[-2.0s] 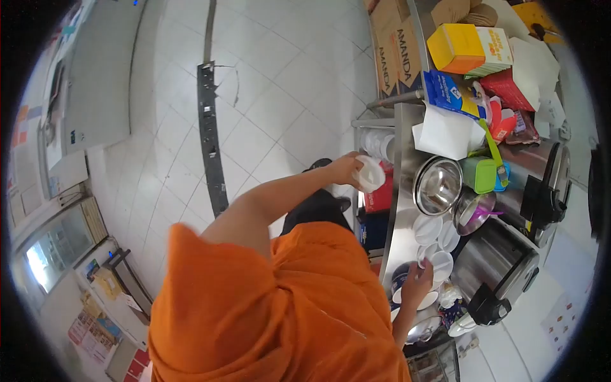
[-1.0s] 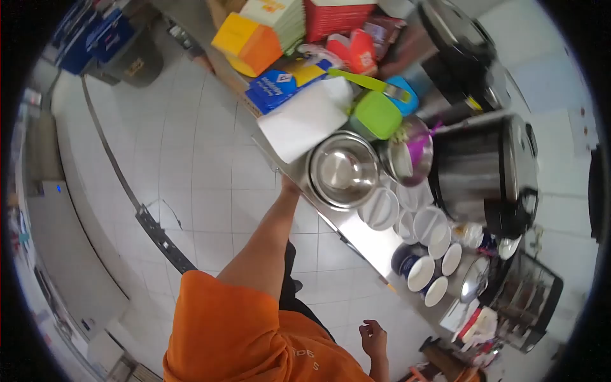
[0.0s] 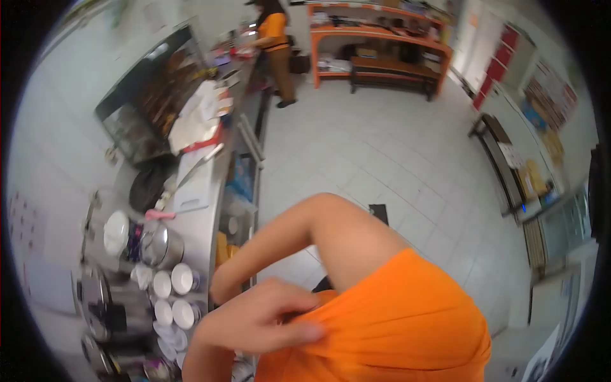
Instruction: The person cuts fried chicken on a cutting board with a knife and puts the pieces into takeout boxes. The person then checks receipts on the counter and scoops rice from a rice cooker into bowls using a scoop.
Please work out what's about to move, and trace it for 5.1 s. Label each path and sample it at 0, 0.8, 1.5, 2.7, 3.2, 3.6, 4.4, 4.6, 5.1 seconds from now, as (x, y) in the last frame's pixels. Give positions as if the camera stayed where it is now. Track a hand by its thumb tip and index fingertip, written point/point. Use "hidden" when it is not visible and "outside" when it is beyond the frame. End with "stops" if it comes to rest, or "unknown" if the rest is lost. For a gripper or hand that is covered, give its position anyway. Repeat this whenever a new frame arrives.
white rice cooker lid: (116, 234) (116, 234) (116, 234) (116, 234) (116, 234) (114, 231) (92, 213) stops
pink rice scoop: (156, 214) (156, 214) (156, 214) (156, 214) (156, 214) (156, 217) (118, 205) (112, 217) (119, 231)
left hand: (322, 332)/(308, 327) outside outside/(382, 378) (182, 340)/(177, 342) (154, 324)/(145, 324) (113, 233)/(102, 237) (71, 196)/(66, 208) (102, 241)/(95, 250) (119, 248)/(124, 255)
right hand: (233, 300)/(229, 297) (169, 346)/(164, 341) (145, 379)/(141, 375) (178, 281)/(178, 278) (156, 202)/(158, 200) (156, 215)/(159, 210) (116, 192)/(115, 193) (112, 205)/(110, 203) (116, 219)/(116, 217)

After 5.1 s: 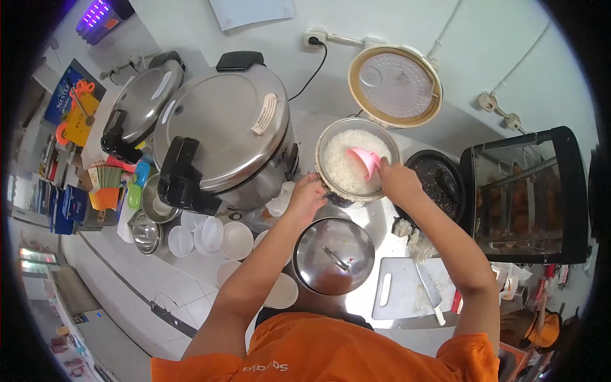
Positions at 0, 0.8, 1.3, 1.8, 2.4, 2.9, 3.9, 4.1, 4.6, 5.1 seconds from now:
pink rice scoop: (364, 160) (387, 139) (348, 157) (374, 148) (384, 158) (390, 152) (343, 165) (352, 149) (344, 171) (373, 166)
blue and white paper bowl: (264, 243) (264, 243) (264, 243) (264, 243) (269, 241) (251, 261) (269, 245) (266, 245) (293, 217) (303, 208)
left hand: (323, 185)/(317, 174) (320, 197)/(315, 182) (323, 196)/(328, 181) (286, 239)/(286, 226) (270, 265)/(272, 258) (244, 278)/(238, 275) (235, 252)/(261, 231) (229, 248)/(257, 233) (259, 213)/(287, 207) (274, 206)/(302, 195)
right hand: (383, 173)/(388, 167) (402, 155)/(406, 139) (362, 169)/(370, 165) (385, 163)/(391, 177) (395, 168)/(399, 170) (399, 169)/(396, 177) (362, 168)/(371, 170) (363, 159)/(369, 159) (365, 184)/(367, 191) (389, 179)/(395, 174)

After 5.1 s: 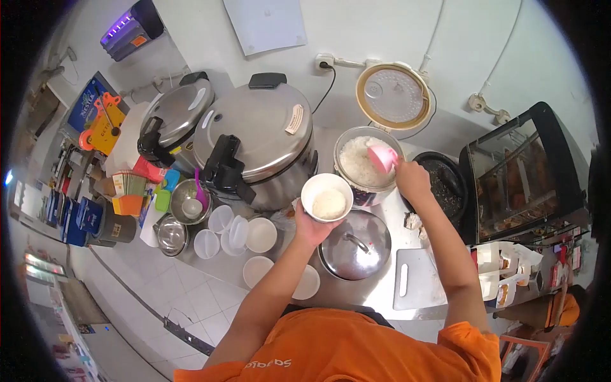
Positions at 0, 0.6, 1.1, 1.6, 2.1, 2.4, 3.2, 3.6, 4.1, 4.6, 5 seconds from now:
pink rice scoop: (382, 157) (347, 169) (321, 205) (320, 221) (448, 228) (432, 230) (372, 144) (351, 155) (372, 137) (354, 159) (342, 183)
blue and white paper bowl: (327, 198) (320, 192) (304, 220) (299, 240) (420, 249) (406, 251) (398, 242) stops
blue and white paper bowl: (305, 283) (305, 283) (305, 283) (305, 283) (305, 283) (302, 288) (290, 265) (290, 251) (284, 244) (290, 246) (332, 195)
left hand: (304, 194)/(326, 185) (295, 189)/(320, 182) (287, 207)/(313, 197) (282, 220)/(308, 211) (308, 270)/(304, 258) (305, 275)/(307, 267) (273, 254)/(289, 252) (271, 240)/(287, 238) (265, 238)/(280, 237) (268, 237)/(284, 235) (307, 182)/(317, 185)
right hand: (396, 167)/(400, 164) (370, 175)/(368, 164) (346, 217)/(345, 199) (344, 238)/(345, 220) (433, 256)/(435, 254) (426, 247)/(427, 255) (378, 153)/(382, 154) (357, 170)/(364, 168) (378, 146)/(380, 149) (370, 170)/(373, 170) (367, 192)/(365, 175)

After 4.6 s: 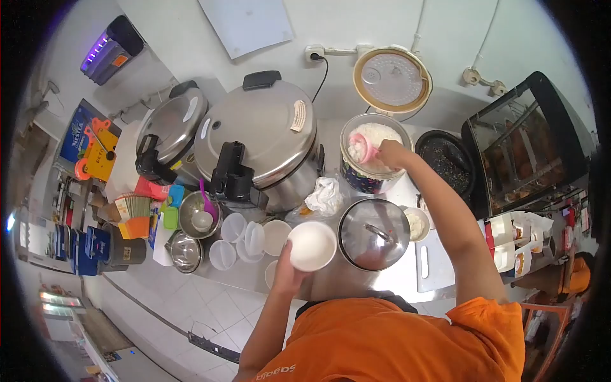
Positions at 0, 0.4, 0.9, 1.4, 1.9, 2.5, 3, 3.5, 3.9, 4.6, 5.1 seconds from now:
pink rice scoop: (361, 148) (357, 175) (341, 203) (390, 139) (365, 155) (393, 137) (364, 155) (359, 179) (356, 208) (323, 251) (389, 143)
blue and white paper bowl: (311, 245) (345, 188) (345, 198) (325, 201) (332, 202) (348, 182) (338, 191) (344, 189) (340, 213) (330, 279) (324, 272)
left hand: (288, 240)/(304, 235) (320, 178)/(330, 180) (310, 202)/(336, 191) (306, 205)/(306, 196) (312, 203)/(313, 196) (330, 178)/(331, 175) (320, 187)/(322, 184) (321, 190)/(324, 185) (316, 218)/(319, 208) (281, 281)/(271, 277) (268, 290)/(266, 284)
right hand: (379, 157)/(382, 157) (383, 181)/(379, 164) (365, 215)/(367, 205) (404, 147)/(407, 147) (381, 159)/(386, 158) (406, 150)/(408, 153) (379, 159)/(384, 161) (384, 185)/(387, 178) (378, 223)/(381, 214) (340, 274)/(344, 271) (398, 160)/(404, 161)

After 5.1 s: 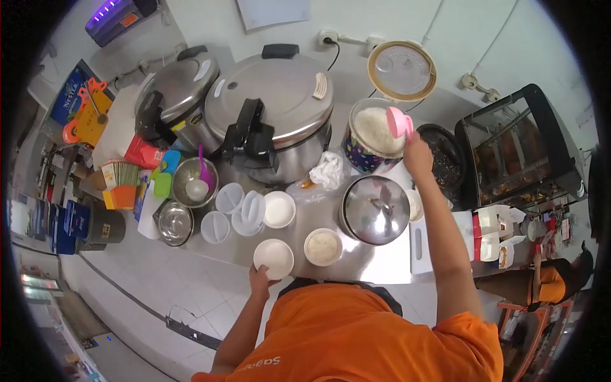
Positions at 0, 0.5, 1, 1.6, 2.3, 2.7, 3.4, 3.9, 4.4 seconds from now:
pink rice scoop: (399, 123) (402, 130) (379, 131) (365, 131) (373, 136) (371, 145) (369, 138) (366, 134) (355, 169)
blue and white paper bowl: (273, 259) (269, 265) (285, 247) (289, 250) (334, 198) (356, 165) (334, 186) (345, 183) (344, 174)
left hand: (266, 265)/(262, 259) (257, 268)/(255, 264) (264, 247)/(273, 242) (267, 251)/(278, 244) (309, 192)/(323, 189) (331, 156)/(343, 157) (312, 185)/(323, 181) (321, 180)/(332, 178) (318, 174)/(324, 170)
right hand: (407, 139)/(411, 141) (418, 135)/(420, 134) (396, 134)/(400, 137) (381, 140)/(384, 144) (391, 142)/(391, 145) (392, 158)/(391, 146) (387, 141)/(389, 142) (386, 142)/(385, 140) (383, 173)/(381, 163)

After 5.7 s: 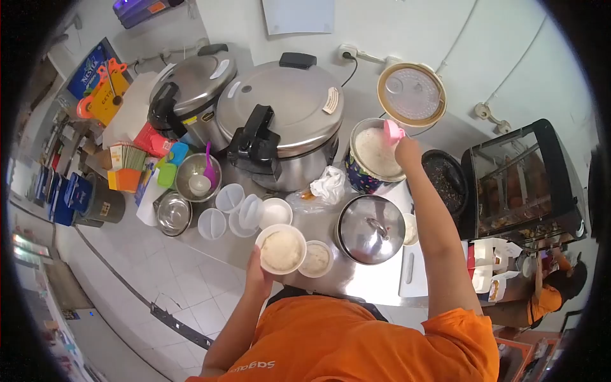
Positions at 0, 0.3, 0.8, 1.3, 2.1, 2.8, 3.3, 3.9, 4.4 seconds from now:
pink rice scoop: (393, 133) (367, 143) (352, 187) (322, 219) (368, 195) (401, 143) (386, 150) (392, 144) (367, 157)
blue and white paper bowl: (281, 249) (282, 251) (325, 204) (314, 225) (286, 257) (286, 257) (286, 257) hidden hidden
blue and white paper bowl: (275, 214) (275, 214) (275, 214) (275, 214) (275, 216) (287, 210) (299, 229) (290, 252) (295, 249)
left hand: (255, 247)/(269, 240) (257, 250)/(272, 243) (301, 200)/(308, 203) (288, 221)/(296, 225) (270, 227)/(264, 234) (275, 211)/(276, 214) (282, 225)/(286, 227) (272, 249)/(276, 251) (276, 245)/(281, 245)
right hand: (400, 142)/(402, 145) (378, 155)/(383, 157) (375, 200)/(377, 188) (348, 232)/(351, 218) (386, 214)/(388, 204) (412, 150)/(413, 149) (402, 157)/(403, 149) (404, 155)/(406, 147) (381, 166)/(383, 163)

